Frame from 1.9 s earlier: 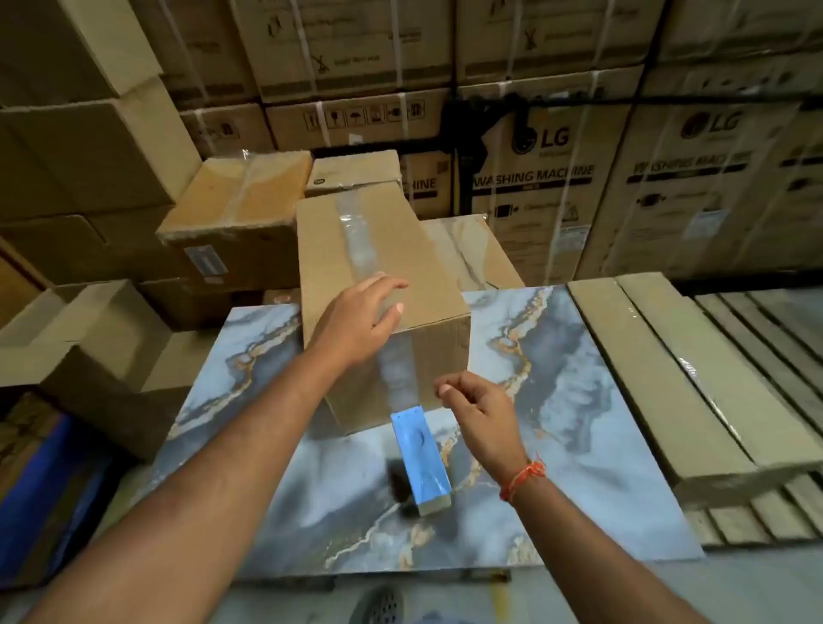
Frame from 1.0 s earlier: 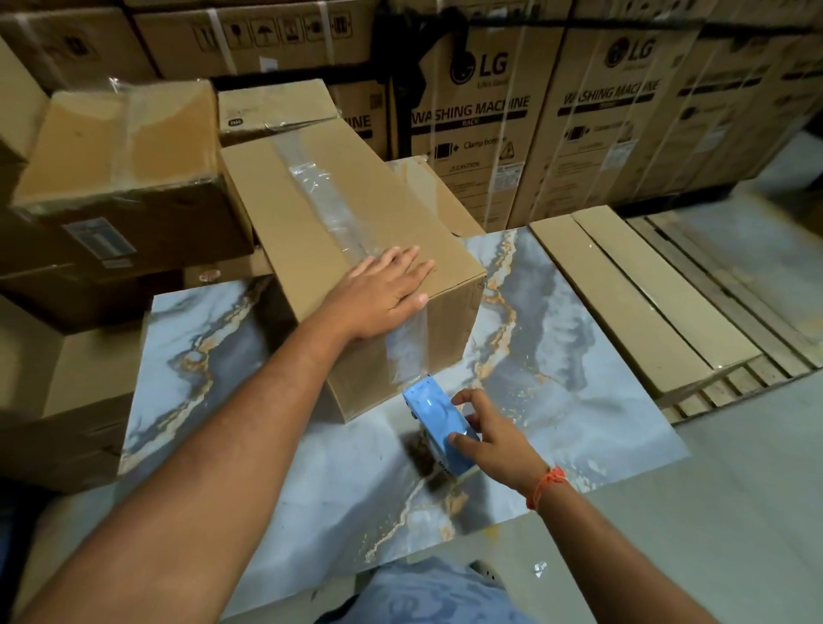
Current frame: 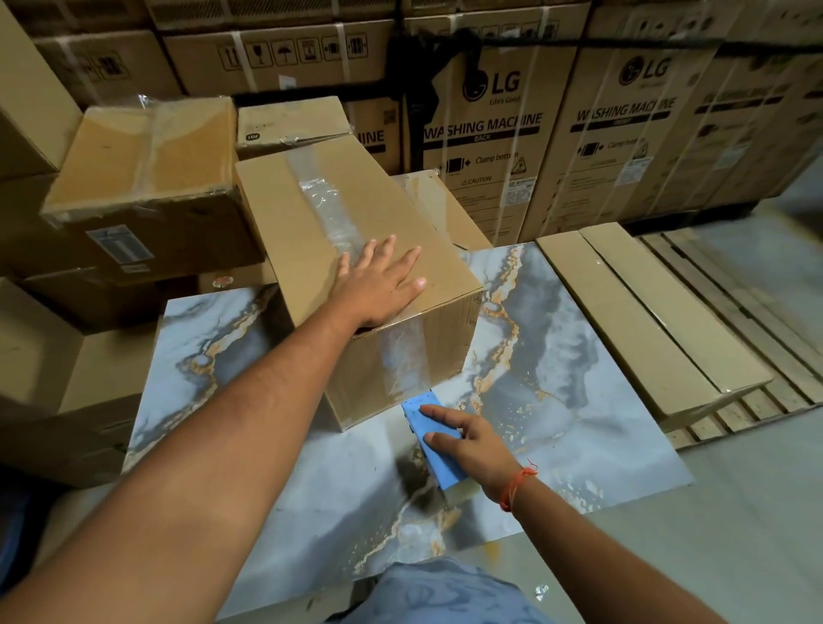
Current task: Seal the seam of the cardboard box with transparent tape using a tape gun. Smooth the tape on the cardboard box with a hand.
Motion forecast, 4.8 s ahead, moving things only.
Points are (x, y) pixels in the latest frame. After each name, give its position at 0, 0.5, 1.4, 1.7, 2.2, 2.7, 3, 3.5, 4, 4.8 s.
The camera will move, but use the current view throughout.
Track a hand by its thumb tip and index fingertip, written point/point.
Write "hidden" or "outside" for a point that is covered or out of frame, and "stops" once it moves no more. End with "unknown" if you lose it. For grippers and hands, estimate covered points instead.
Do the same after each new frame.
blue tape gun with clear tape roll: (436, 441) (446, 465) (449, 475) (453, 430) (521, 417) (544, 416) (545, 412) (543, 425) stops
left hand: (422, 278)/(416, 245) (421, 277)/(415, 244) (421, 276)/(414, 242) (421, 277)/(414, 243) (420, 277)/(415, 245) (420, 278)/(415, 245) (421, 277)/(416, 245) (421, 277)/(416, 245) (410, 291)/(423, 254) (406, 293)/(422, 256)
right hand: (425, 436)/(420, 409) (436, 455)/(432, 429) (442, 441)/(437, 431) (449, 435)/(442, 405) (507, 442)/(500, 408) (535, 441)/(513, 404) (521, 453)/(525, 417) (482, 425)/(475, 398) (373, 363)/(415, 340) (360, 339)/(409, 330)

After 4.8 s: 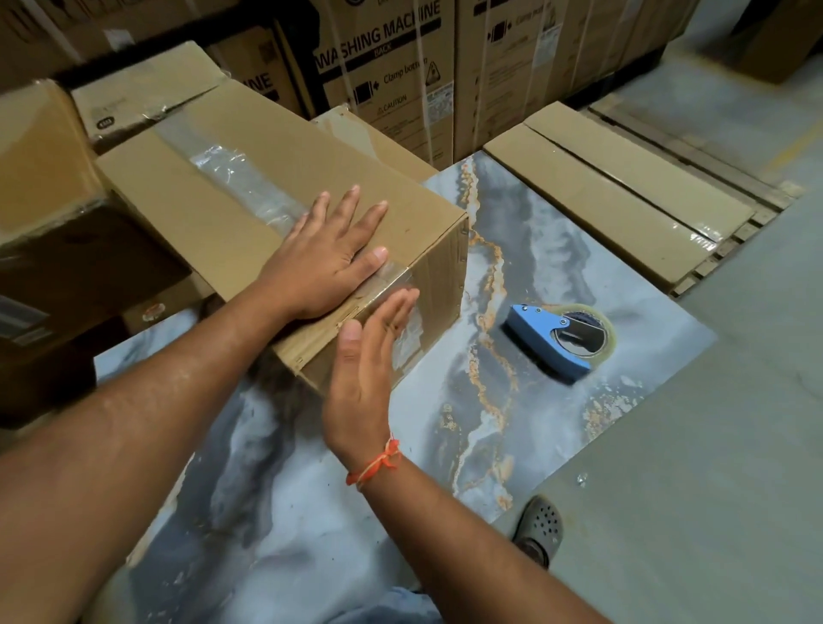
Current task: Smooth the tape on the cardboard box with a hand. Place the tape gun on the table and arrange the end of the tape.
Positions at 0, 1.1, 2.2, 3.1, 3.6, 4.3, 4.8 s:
blue tape gun with clear tape roll: (561, 340) (561, 340) (556, 329) (532, 330) (509, 327) (506, 319) (513, 317)
left hand: (381, 250)/(382, 200) (379, 247)/(377, 197) (487, 299)/(451, 236) (531, 316)/(511, 322) (544, 315)/(501, 299) (552, 316)/(507, 289) (564, 315)/(524, 279)
right hand: (350, 326)/(401, 293) (389, 332)/(422, 324) (535, 361)/(540, 336) (552, 346)/(550, 281) (573, 310)/(555, 279) (553, 282)/(547, 300) (555, 278)/(561, 290)

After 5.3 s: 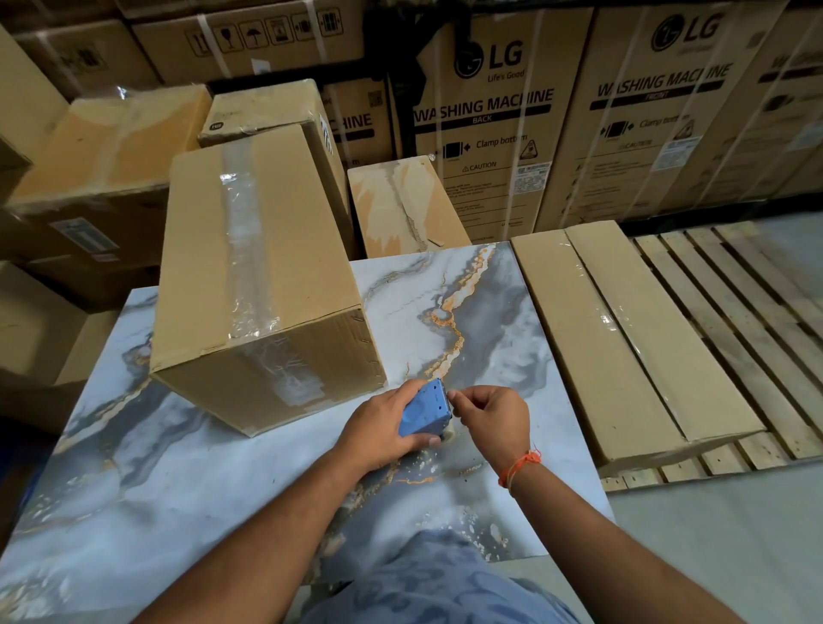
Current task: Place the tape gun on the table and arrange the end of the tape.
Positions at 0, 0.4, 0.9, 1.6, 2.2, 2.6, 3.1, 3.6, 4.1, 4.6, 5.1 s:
blue tape gun with clear tape roll: (424, 410) (421, 414) (417, 418) (400, 419) (379, 423) (410, 418) (421, 417) (425, 421) (454, 423) (436, 422) (432, 420)
left hand: (446, 437)/(429, 379) (437, 439)/(423, 392) (433, 445)/(418, 390) (418, 447)/(406, 391) (388, 449)/(382, 394) (413, 440)/(407, 395) (419, 441)/(412, 400) (416, 442)/(414, 404) (438, 437)/(442, 405) (461, 409)/(444, 406) (475, 396)/(480, 394)
right hand: (452, 389)/(452, 410) (447, 396)/(446, 418) (445, 398)/(444, 419) (443, 391)/(443, 416) (469, 367)/(469, 392) (498, 373)/(493, 393) (521, 370)/(515, 389) (521, 375)/(515, 394) (514, 397)/(507, 405) (492, 404)/(486, 394) (488, 412)/(485, 398)

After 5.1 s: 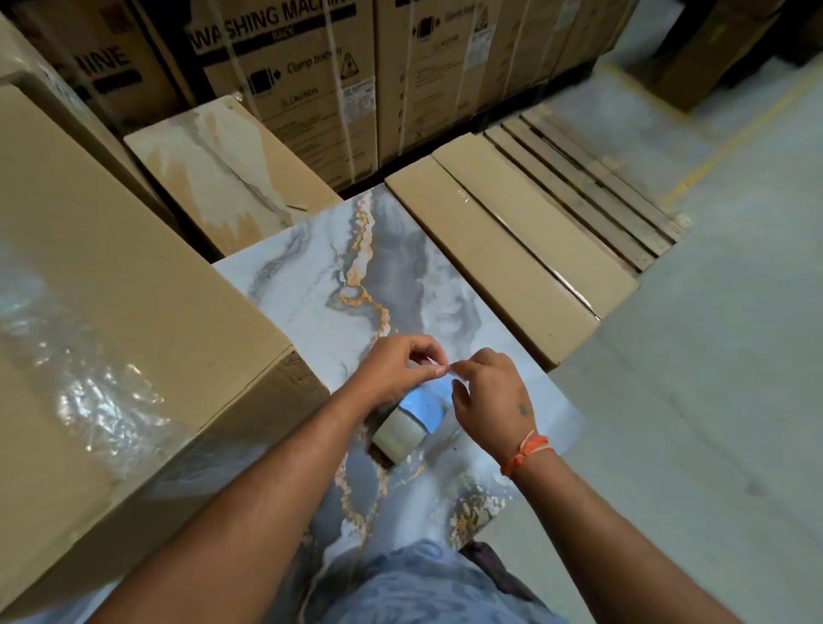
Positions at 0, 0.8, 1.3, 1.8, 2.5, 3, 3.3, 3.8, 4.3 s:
left hand: (441, 372)/(446, 367) (436, 360)/(439, 361) (434, 365)/(428, 368) (438, 357)/(432, 367) (438, 370)/(428, 377) (426, 379)/(420, 377) (426, 373)/(409, 390) (435, 396)/(415, 400) (426, 396)/(406, 377)
right hand: (462, 383)/(451, 369) (461, 377)/(456, 379) (457, 380)/(449, 388) (462, 373)/(451, 388) (452, 387)/(453, 395) (453, 400)/(451, 392) (453, 407)/(444, 396) (454, 418)/(445, 415) (441, 406)/(456, 396)

